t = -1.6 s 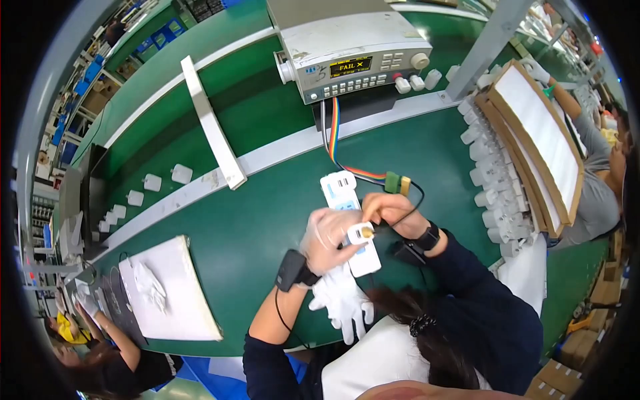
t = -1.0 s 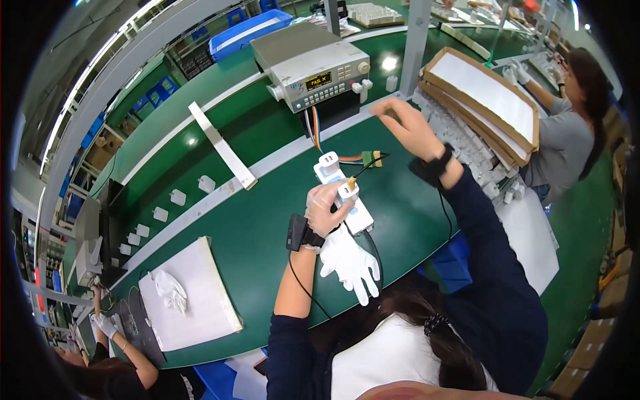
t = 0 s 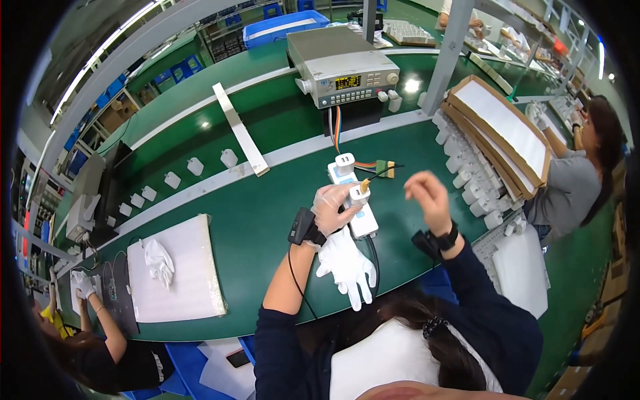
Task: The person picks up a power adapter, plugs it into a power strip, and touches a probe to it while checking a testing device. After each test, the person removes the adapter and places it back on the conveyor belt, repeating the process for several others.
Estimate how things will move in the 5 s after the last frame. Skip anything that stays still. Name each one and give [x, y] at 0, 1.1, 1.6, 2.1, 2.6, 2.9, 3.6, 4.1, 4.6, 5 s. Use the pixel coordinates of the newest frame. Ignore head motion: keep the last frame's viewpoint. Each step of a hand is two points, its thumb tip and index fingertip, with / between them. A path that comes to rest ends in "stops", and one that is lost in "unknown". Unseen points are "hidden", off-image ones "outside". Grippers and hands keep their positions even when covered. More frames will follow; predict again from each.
yellow USB test probe with black cable: [365, 185] [364, 139] [347, 154] [349, 154] [342, 164] [350, 155] stops
white USB power adapter: [359, 194] [361, 195] [311, 175] [234, 212] [181, 240] stops
white USB power adapter: [229, 158] [229, 158] [229, 158] [229, 158] [218, 154] [275, 143] [356, 198] stops
white USB power adapter: [195, 166] [195, 166] [195, 166] [195, 166] [195, 166] [195, 166] [195, 166] [195, 166] [195, 166] [220, 153]
left hand: [358, 208]/[358, 188] [362, 212]/[364, 188] [320, 192]/[313, 167] [193, 239]/[182, 220] [229, 165]/[232, 152] [269, 164]/[266, 150] [358, 214]/[356, 194] [356, 215]/[355, 193] [272, 167]/[274, 145] [226, 157]/[226, 153]
right hand: [412, 178]/[406, 172] [363, 150]/[357, 152] [349, 158]/[346, 158] [350, 164]/[341, 152] [339, 179]/[331, 166] [347, 167]/[336, 160] [380, 147]/[370, 136] [388, 104]/[375, 89] [400, 155]/[390, 157] [381, 174]/[374, 179]

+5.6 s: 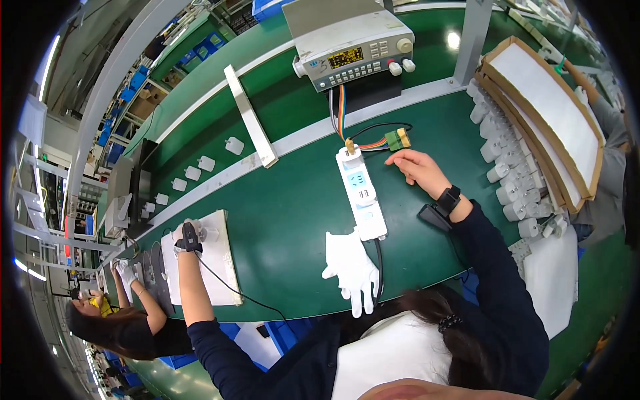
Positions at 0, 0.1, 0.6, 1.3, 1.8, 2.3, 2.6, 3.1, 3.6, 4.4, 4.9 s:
yellow USB test probe with black cable: [350, 146] [350, 146] [350, 146] [350, 146] [350, 146] [350, 146] [358, 141] [364, 134] [362, 143] [359, 151] [357, 147]
white USB power adapter: [350, 158] [350, 158] [350, 158] [350, 158] [350, 158] [350, 158] [359, 154] [365, 153] [360, 157] stops
white USB power adapter: [203, 232] [210, 219] [213, 227] stops
pair of white USB power adapters: [220, 155] [220, 155] [220, 155] [220, 155] [220, 155] [220, 155] [220, 155] [220, 155] [220, 155] [247, 134] [231, 211]
left hand: [194, 228]/[193, 228] [200, 221]/[200, 217] [344, 173]/[340, 147] [326, 158]/[329, 146] [330, 163]/[332, 153] [361, 176]/[361, 148] [366, 168]/[363, 141] [368, 164]/[363, 140] [365, 168]/[358, 141] [251, 142]/[246, 131] [234, 218]/[232, 200]
right hand: [396, 160]/[389, 164] [404, 159]/[396, 163] [398, 159]/[389, 162] [412, 168]/[406, 171] [422, 165]/[420, 172] [409, 165]/[403, 166] [371, 152]/[371, 147] [370, 140]/[371, 141] [362, 155]/[365, 150] [369, 148]/[356, 141] [365, 140]/[354, 138]

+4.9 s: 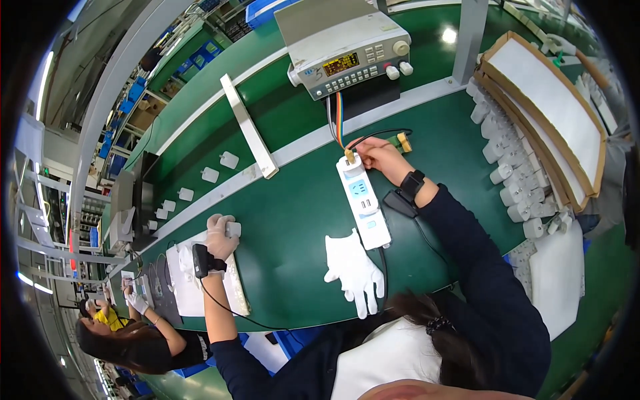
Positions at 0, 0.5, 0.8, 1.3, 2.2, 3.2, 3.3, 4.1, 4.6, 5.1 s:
yellow USB test probe with black cable: [350, 156] [349, 153] [350, 154] [364, 118] [367, 202] stops
white USB power adapter: [351, 166] [349, 165] [354, 167] [356, 160] [353, 163] [352, 165] [351, 164] [349, 165] [261, 182] [264, 191]
left hand: [234, 235]/[230, 216] [345, 179]/[337, 152] [359, 168]/[352, 147] [364, 165]/[356, 146] [361, 172]/[354, 146] [361, 174]/[353, 148] [360, 171]/[351, 146] [358, 172]/[350, 145] [266, 184]/[253, 168] [273, 191]/[257, 176]
right hand: [358, 148]/[347, 147] [354, 159]/[346, 151] [355, 163]/[351, 156] [365, 129]/[357, 132] [376, 209]/[366, 199] [376, 214]/[365, 192] [376, 219]/[364, 182] [375, 225]/[363, 181] stops

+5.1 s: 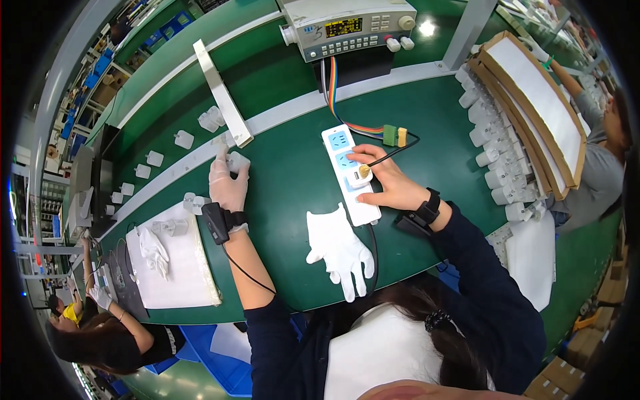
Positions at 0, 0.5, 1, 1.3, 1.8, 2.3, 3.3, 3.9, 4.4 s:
pair of white USB power adapters: [211, 119] [211, 119] [210, 122] [203, 125] [173, 216] [186, 229] stops
white USB power adapter: [184, 139] [184, 139] [184, 139] [184, 139] [184, 139] [184, 139] hidden [216, 106] [342, 129]
left hand: [243, 164]/[227, 147] [246, 162]/[229, 146] [215, 122]/[199, 110] [212, 125]/[202, 117] [175, 205]/[166, 195] [173, 203]/[161, 193] [235, 119]/[238, 105] [225, 116]/[218, 104] [340, 144]/[333, 121]
right hand: [362, 201]/[350, 158] [363, 198]/[351, 156] [359, 203]/[350, 159] [356, 205]/[346, 161] [358, 200]/[347, 158] [356, 201]/[345, 160] [359, 201]/[351, 172] stops

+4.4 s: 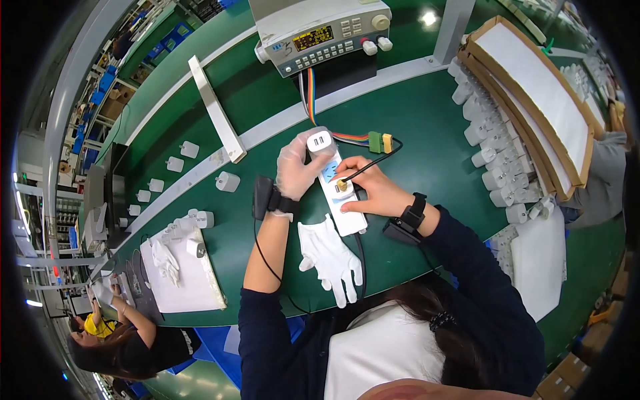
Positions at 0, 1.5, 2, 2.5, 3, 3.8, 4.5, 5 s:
yellow USB test probe with black cable: [341, 185] [310, 139] [314, 139] [315, 137] [315, 138] [312, 140] [313, 137] [304, 121]
white USB power adapter: [340, 190] [337, 190] [338, 188] [339, 188] [340, 188] [240, 216] stops
left hand: [326, 154]/[318, 132] [349, 199]/[346, 174] [347, 200]/[345, 174] unknown
right hand: [344, 211]/[336, 184] [324, 141]/[320, 135] [323, 142]/[320, 135] [323, 141]/[321, 135] [324, 142]/[322, 137] [322, 142]/[319, 138] [325, 142]/[322, 133] [337, 109]/[326, 108]

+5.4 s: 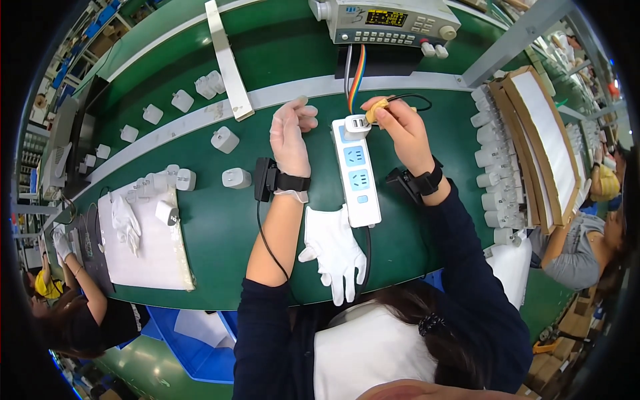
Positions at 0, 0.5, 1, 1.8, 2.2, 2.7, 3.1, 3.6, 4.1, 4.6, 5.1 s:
yellow USB test probe with black cable: [376, 111] [440, 72] [392, 116] [387, 108] [391, 105] [371, 113] [366, 117] stops
bunch of white USB power adapters: [201, 90] [201, 90] [201, 90] [201, 90] [201, 90] [201, 90] [201, 90] [201, 90] [212, 85] [186, 104] [195, 147]
left hand: [289, 110]/[301, 101] [289, 113]/[302, 105] [286, 120]/[300, 110] [306, 124]/[311, 112] [353, 140]/[351, 111] [348, 142]/[346, 113] [350, 141]/[348, 112] [307, 102]/[302, 74] [221, 103]/[219, 75] [192, 118]/[191, 89] [202, 156]/[213, 123]
right hand: [378, 111]/[366, 110] [445, 79]/[431, 71] [411, 120]/[402, 133] [393, 124]/[385, 136] [388, 110]/[376, 109] [359, 124]/[354, 114] [356, 139]/[353, 114] [358, 139]/[354, 117] [350, 144]/[347, 124] [347, 142]/[344, 122] [353, 130]/[349, 110]

